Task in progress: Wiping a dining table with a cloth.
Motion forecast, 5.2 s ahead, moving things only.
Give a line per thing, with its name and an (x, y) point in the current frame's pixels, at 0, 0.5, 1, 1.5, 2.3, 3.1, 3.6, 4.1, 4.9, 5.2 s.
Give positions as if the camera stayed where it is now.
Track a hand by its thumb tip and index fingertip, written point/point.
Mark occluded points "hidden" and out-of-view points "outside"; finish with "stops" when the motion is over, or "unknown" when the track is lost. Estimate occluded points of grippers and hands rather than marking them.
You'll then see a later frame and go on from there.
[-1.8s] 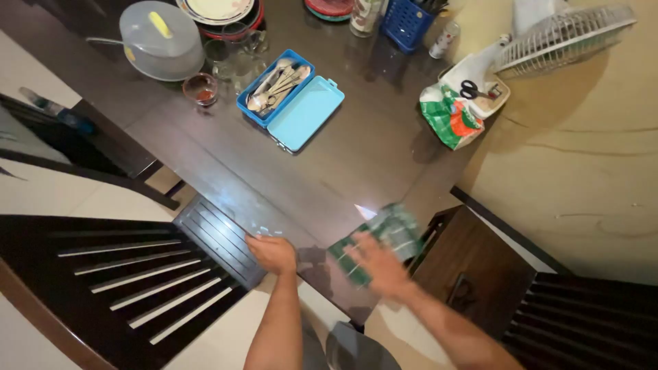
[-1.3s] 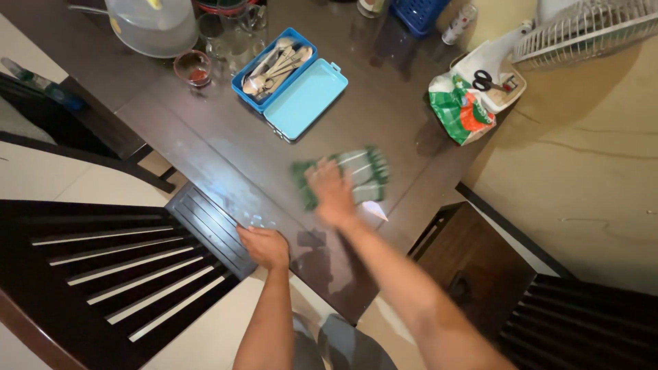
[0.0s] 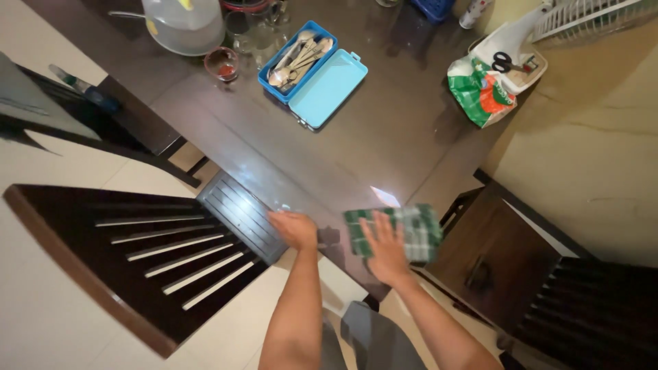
green checked cloth: (395, 233) (372, 283) (400, 293) (307, 238) (279, 221) (333, 256) (218, 179) (347, 242) (278, 196) (342, 235)
left hand: (284, 211)/(267, 209) (309, 297)/(308, 299) (95, 314)/(105, 312) (13, 204)/(25, 191) (143, 145)/(147, 142) (177, 175)/(181, 164) (159, 151)/(157, 142) (148, 118)/(147, 116) (138, 114)/(151, 112) (154, 117)/(156, 113)
right hand: (375, 255)/(362, 217) (347, 305)/(341, 264) (379, 305)/(395, 264) (282, 256)/(277, 215) (264, 232)/(258, 193) (314, 251)/(338, 229) (205, 205)/(186, 167) (327, 229)/(356, 212) (254, 202)/(272, 170) (322, 216)/(354, 211)

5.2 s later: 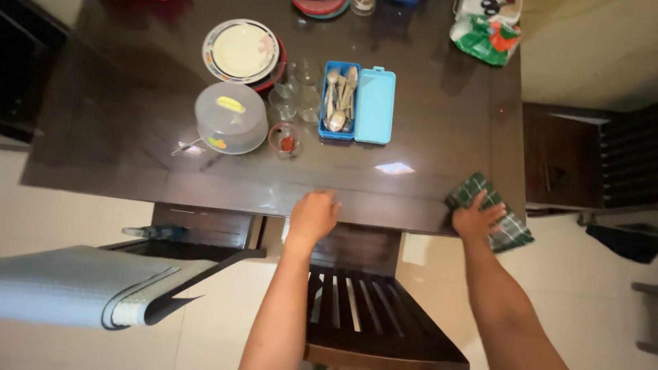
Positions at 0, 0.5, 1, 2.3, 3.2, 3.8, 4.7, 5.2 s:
green checked cloth: (488, 212) (348, 196) (498, 206) (484, 224) (386, 218) (390, 195) (469, 229) (338, 204)
left hand: (334, 206)/(329, 202) (344, 209)/(337, 190) (346, 208)/(340, 200) (331, 198)/(326, 195) (337, 211)/(332, 203) (283, 187)/(282, 186) (301, 190)/(297, 189) (270, 191)/(266, 190)
right hand: (457, 208)/(483, 188) (320, 218)/(318, 194) (468, 207)/(511, 191) (469, 239)/(476, 203) (381, 239)/(371, 204) (375, 197)/(386, 171) (453, 231)/(481, 213) (318, 222)/(326, 182)

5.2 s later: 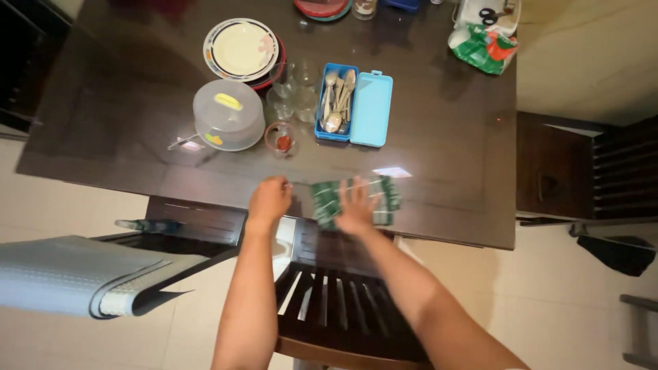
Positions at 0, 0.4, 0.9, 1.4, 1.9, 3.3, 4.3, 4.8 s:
green checked cloth: (355, 201) (396, 211) (452, 189) (325, 181) (385, 179) (394, 214) (378, 206) (471, 218)
left hand: (291, 186)/(287, 185) (293, 190)/(288, 189) (263, 192)/(259, 181) (258, 190)/(234, 166) (259, 197)/(233, 164) (256, 191)/(235, 166) (249, 217)/(253, 190) (250, 218)/(252, 189)
right hand: (335, 219)/(344, 180) (379, 228)/(389, 188) (430, 188)/(451, 167) (311, 199)/(311, 163) (364, 181)/(387, 158) (387, 224)/(387, 192) (372, 218)/(368, 187) (453, 221)/(471, 197)

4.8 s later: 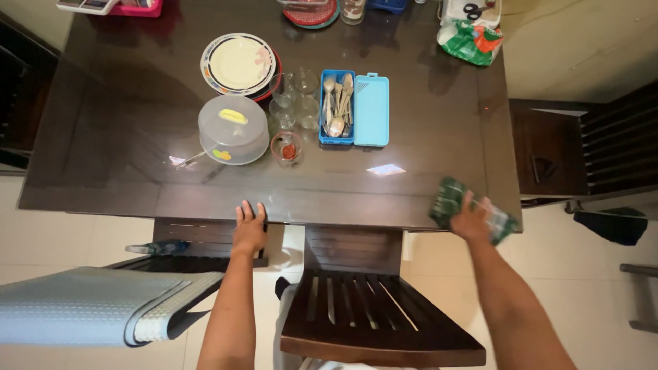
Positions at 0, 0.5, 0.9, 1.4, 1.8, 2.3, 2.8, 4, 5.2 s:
green checked cloth: (473, 211) (310, 210) (281, 217) (211, 201) (289, 202) (172, 197) (274, 204) (222, 203) (179, 196)
left hand: (261, 234)/(260, 204) (271, 232)/(263, 207) (309, 229)/(298, 208) (240, 199)/(220, 180) (307, 219)/(312, 203) (190, 203)/(183, 180) (287, 221)/(288, 196) (234, 201)/(214, 185) (200, 206)/(204, 179)
right hand: (457, 216)/(471, 191) (289, 225)/(296, 191) (302, 213)/(307, 199) (268, 217)/(272, 204) (293, 207)/(293, 197) (296, 201)/(295, 198) (295, 198)/(292, 192) (259, 210)/(254, 203) (107, 269)/(111, 259)

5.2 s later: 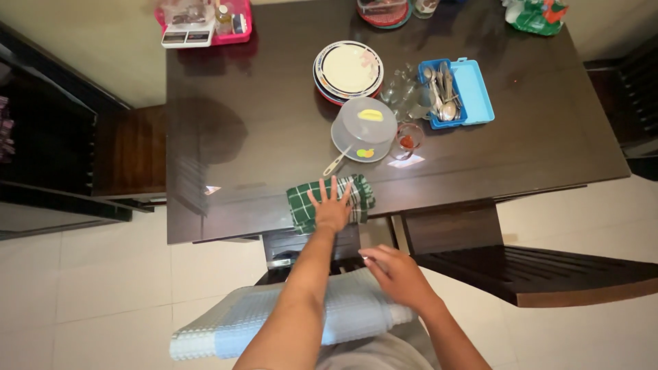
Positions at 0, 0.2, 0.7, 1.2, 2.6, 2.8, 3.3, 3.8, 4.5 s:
green checked cloth: (329, 202) (291, 202) (236, 209) (327, 193) (219, 214) (194, 224) (172, 208) (176, 220) (176, 210)
left hand: (351, 208)/(349, 183) (308, 200)/(303, 180) (245, 201)/(217, 202) (343, 205)/(344, 185) (229, 230)/(240, 204) (210, 243)/(216, 215) (187, 212)/(185, 189) (190, 236)/(174, 211) (178, 196)/(149, 193)
right hand: (367, 262)/(362, 253) (351, 271)/(346, 259) (332, 281)/(332, 269) (339, 281)/(338, 272) (220, 265)/(226, 243) (225, 258)/(230, 244) (261, 257)/(269, 254) (249, 262)/(258, 257) (251, 261)/(260, 258)

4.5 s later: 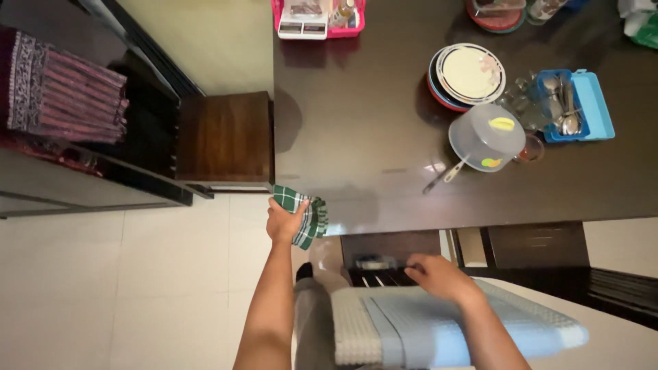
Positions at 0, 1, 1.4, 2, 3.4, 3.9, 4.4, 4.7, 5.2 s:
green checked cloth: (301, 216) (282, 208) (305, 192) (287, 225) (279, 188) (301, 149) (292, 117) (307, 84) (317, 174)
left hand: (308, 202)/(271, 198) (297, 213)/(294, 189) (321, 196)/(314, 170) (295, 238)/(295, 210) (286, 199)/(300, 179) (309, 157)/(319, 133) (303, 125)/(312, 101) (324, 87)/(321, 64) (323, 189)/(343, 169)
right hand: (407, 272)/(410, 269) (355, 210)/(355, 206) (361, 212)/(364, 210) (360, 223)/(363, 209) (263, 232)/(260, 229) (257, 209)/(255, 207) (273, 189)/(271, 187) (259, 179)/(258, 177) (264, 207)/(264, 202)

